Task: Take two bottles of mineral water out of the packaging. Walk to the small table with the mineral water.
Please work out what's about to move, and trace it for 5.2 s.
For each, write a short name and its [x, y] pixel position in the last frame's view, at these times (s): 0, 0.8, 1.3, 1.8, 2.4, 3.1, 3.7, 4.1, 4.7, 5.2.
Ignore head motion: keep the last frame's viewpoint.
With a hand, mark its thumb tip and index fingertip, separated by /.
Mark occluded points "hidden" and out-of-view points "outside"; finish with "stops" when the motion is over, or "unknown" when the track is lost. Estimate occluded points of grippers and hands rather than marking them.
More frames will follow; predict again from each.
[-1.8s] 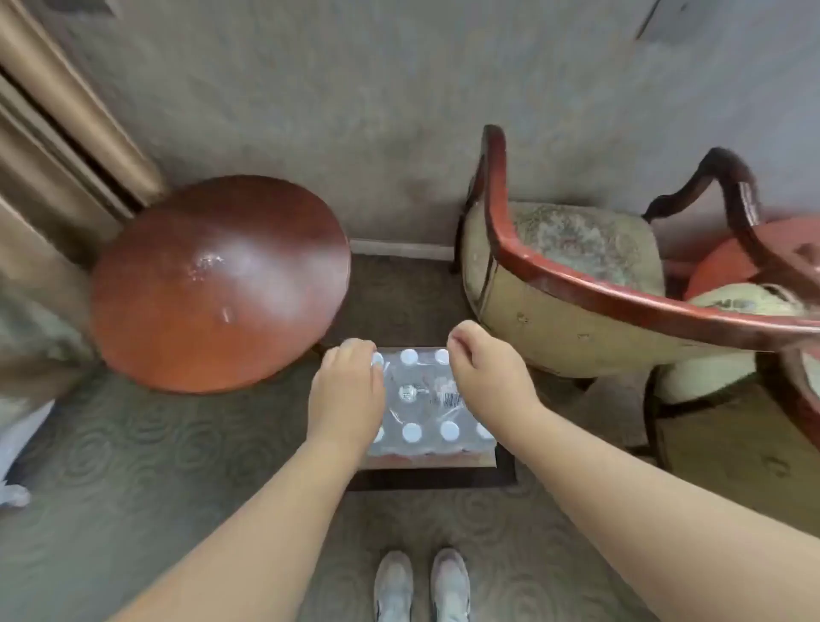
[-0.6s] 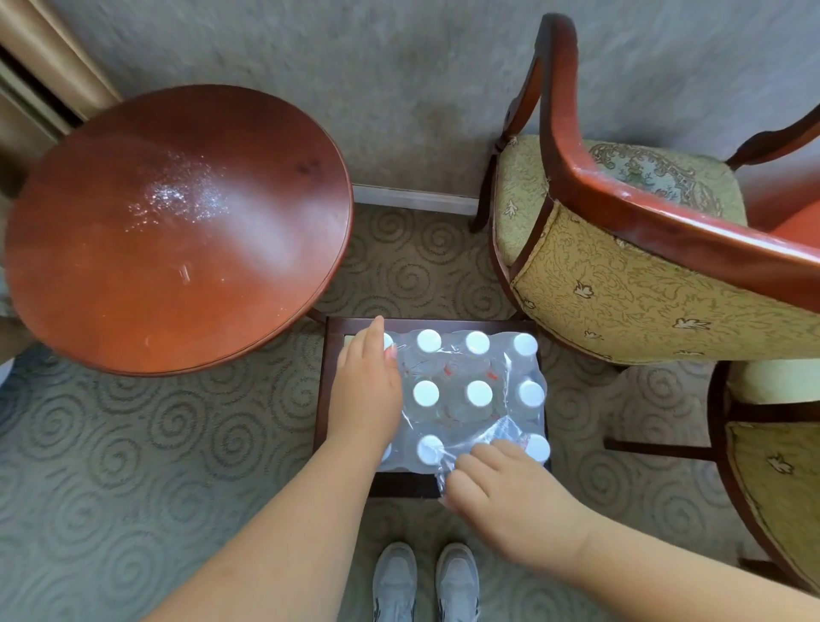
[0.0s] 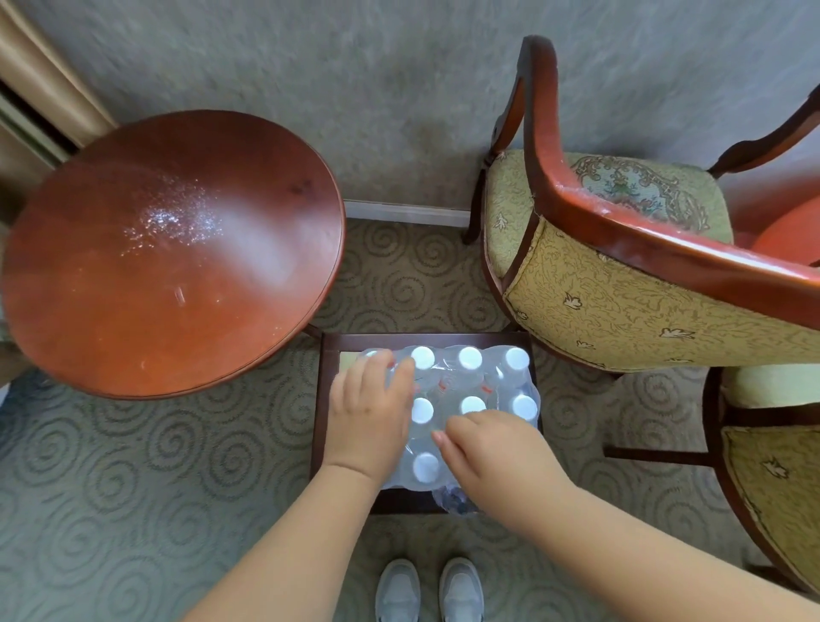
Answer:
clear water bottle with white cap and red-white label: [422, 410] [429, 408] [475, 365] [339, 376] [348, 373] [363, 388] [343, 363] hidden hidden hidden
clear water bottle with white cap and red-white label: [471, 407] [471, 407] [471, 407] [467, 408] [462, 410] [553, 376] [560, 353] [771, 564] hidden hidden
left hand: [403, 381]/[398, 368] [384, 407]/[386, 364] [397, 397]/[399, 333] [394, 427]/[351, 396] [409, 401]/[357, 362] [419, 417]/[365, 372] [405, 388]/[367, 362] unknown
right hand: [434, 432]/[468, 455] [417, 409]/[429, 404] [482, 326]/[519, 326] [288, 344]/[346, 336] [459, 413]/[470, 410] [577, 346]/[589, 341] [569, 300]/[576, 298] [781, 360]/[663, 333] unknown

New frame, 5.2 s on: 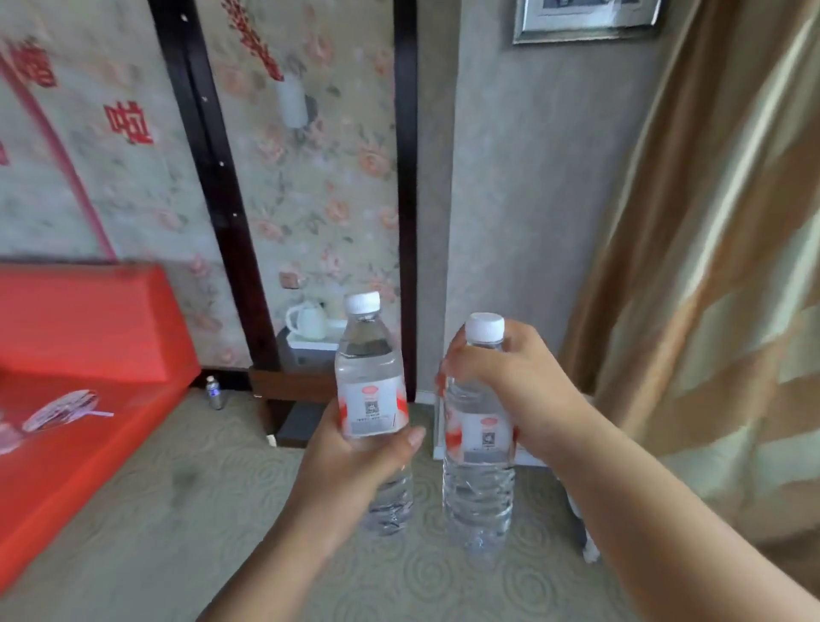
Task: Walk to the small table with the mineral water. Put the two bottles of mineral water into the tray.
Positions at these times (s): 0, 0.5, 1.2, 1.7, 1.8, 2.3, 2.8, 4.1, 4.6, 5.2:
clear water bottle with white cap and red-white label: [374, 417] [231, 305] [222, 261] [278, 289] [285, 297] [298, 327] [299, 333] [299, 321] [302, 310] [326, 294]
clear water bottle with white cap and red-white label: [480, 433] [301, 311] [251, 270] [290, 290] [296, 300] [309, 328] [310, 326] [306, 322] [310, 309] [335, 295]
left hand: [420, 443]/[395, 412] [261, 311]/[250, 303] [226, 254]/[234, 262] [283, 298]/[285, 288] [290, 306]/[291, 294] [301, 333]/[301, 324] [300, 340]/[301, 329] [300, 318]/[301, 317] [306, 303]/[306, 305] [326, 290]/[327, 291]
right hand: [449, 368]/[456, 372] [274, 276]/[276, 281] [241, 255]/[243, 257] [284, 285]/[285, 283] [291, 297]/[292, 294] [304, 330]/[303, 326] [304, 327]/[308, 320] [309, 319]/[311, 316] [315, 303]/[317, 302] [339, 291]/[339, 290]

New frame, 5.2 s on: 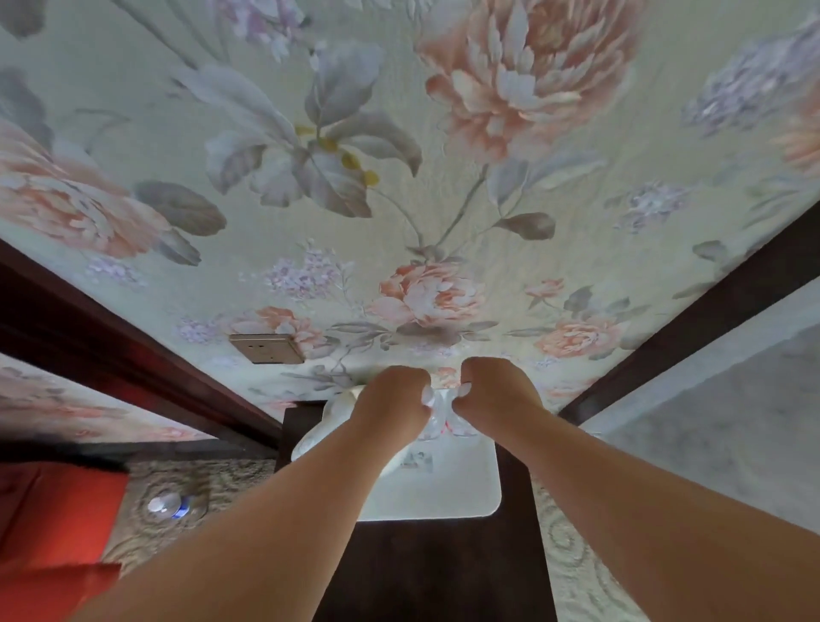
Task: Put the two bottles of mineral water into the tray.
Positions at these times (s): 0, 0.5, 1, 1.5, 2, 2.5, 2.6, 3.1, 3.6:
clear water bottle with white cap and red-white label: [427, 415] [428, 390] [425, 389] [426, 390] [425, 396] stops
clear water bottle with white cap and red-white label: [459, 413] [452, 391] [454, 391] [455, 394] [460, 397] [459, 396] [459, 394] [456, 392] [453, 394]
left hand: [420, 397]/[423, 393] [423, 375]/[425, 366] [427, 375]/[405, 339] [417, 369]/[412, 368] [399, 377]/[412, 363] [434, 372]/[415, 360] [429, 367]/[409, 349] [431, 366]/[415, 353] [428, 369]/[412, 355]
right hand: [470, 400]/[468, 392] [456, 378]/[459, 367] [453, 338]/[468, 354] [462, 375]/[468, 372] [471, 377]/[462, 368] [466, 377]/[466, 366] [463, 372]/[471, 363] [468, 375]/[462, 364] [461, 380]/[461, 366]

